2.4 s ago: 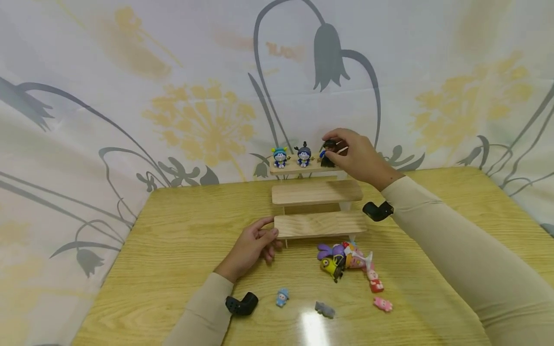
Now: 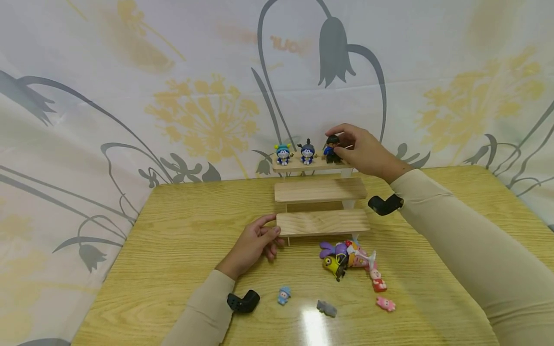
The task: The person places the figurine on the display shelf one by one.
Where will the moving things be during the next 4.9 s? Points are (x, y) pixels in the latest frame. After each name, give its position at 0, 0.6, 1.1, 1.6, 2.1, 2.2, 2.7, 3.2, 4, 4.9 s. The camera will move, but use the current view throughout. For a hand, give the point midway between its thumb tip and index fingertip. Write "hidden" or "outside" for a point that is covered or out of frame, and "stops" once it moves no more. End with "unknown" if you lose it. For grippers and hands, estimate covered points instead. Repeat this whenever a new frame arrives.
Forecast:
right hand: (331, 143) (338, 141) (354, 144) (354, 185) (351, 216) (351, 219) (347, 242) (348, 250) (348, 256) (349, 260)

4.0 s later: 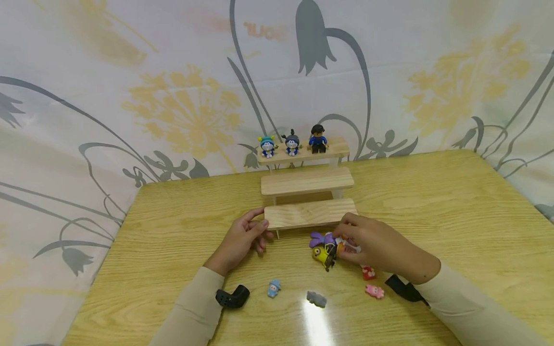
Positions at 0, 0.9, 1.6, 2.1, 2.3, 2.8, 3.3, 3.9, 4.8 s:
purple rabbit figurine: (334, 241) (335, 244) (336, 241) (335, 235) (335, 232) (336, 219) (332, 216) (317, 188) (294, 172)
right hand: (337, 247) (338, 251) (338, 246) (331, 236) (333, 230) (336, 218) (330, 215) (314, 187) (294, 175)

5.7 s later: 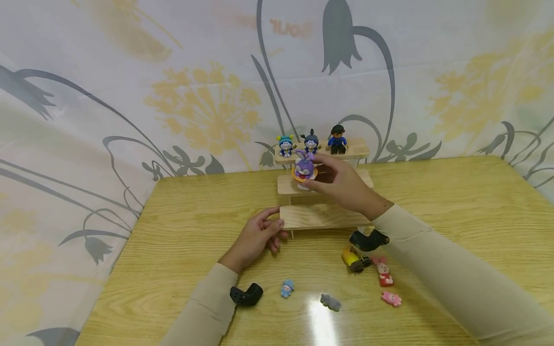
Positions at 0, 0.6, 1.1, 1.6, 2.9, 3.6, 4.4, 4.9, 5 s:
right hand: (308, 170) (309, 172) (307, 171) (324, 180) (354, 235) (352, 247) (350, 253) (350, 261) (350, 262)

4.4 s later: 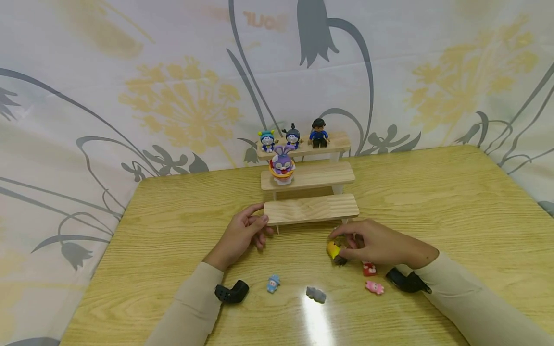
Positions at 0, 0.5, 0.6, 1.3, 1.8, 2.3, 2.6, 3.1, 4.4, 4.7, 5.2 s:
yellow and black minion figurine: (336, 252) (335, 257) (335, 257) (336, 259) (336, 260) (337, 253) (337, 252) (342, 237) (332, 189) (321, 176) (316, 171)
right hand: (334, 246) (334, 254) (334, 255) (334, 259) (334, 258) (334, 254) (333, 254) (336, 242) (325, 191) (315, 178) (309, 173)

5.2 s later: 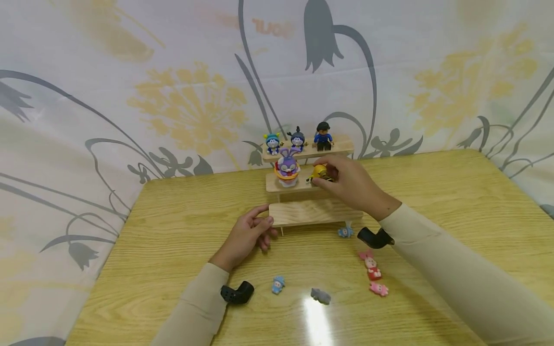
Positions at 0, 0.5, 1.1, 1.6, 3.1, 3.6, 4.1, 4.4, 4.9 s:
right hand: (313, 175) (310, 174) (311, 173) (310, 176) (312, 173) (318, 172) (341, 185) (347, 205) (356, 238)

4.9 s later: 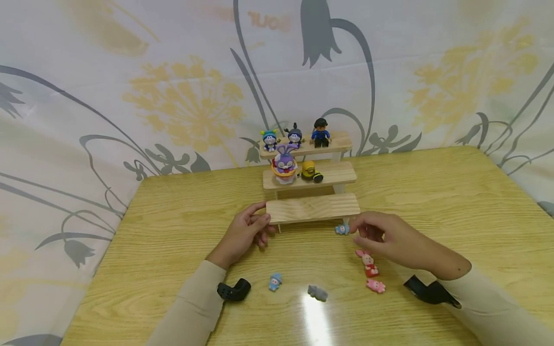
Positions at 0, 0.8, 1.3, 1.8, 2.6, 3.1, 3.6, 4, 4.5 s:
pink rabbit figurine in red dress: (369, 264) (369, 264) (368, 263) (369, 263) (370, 263) (372, 261) (366, 247) (364, 245) (362, 243)
right hand: (353, 236) (366, 253) (365, 259) (365, 261) (368, 264) (370, 264) (363, 249) (359, 245) (357, 242)

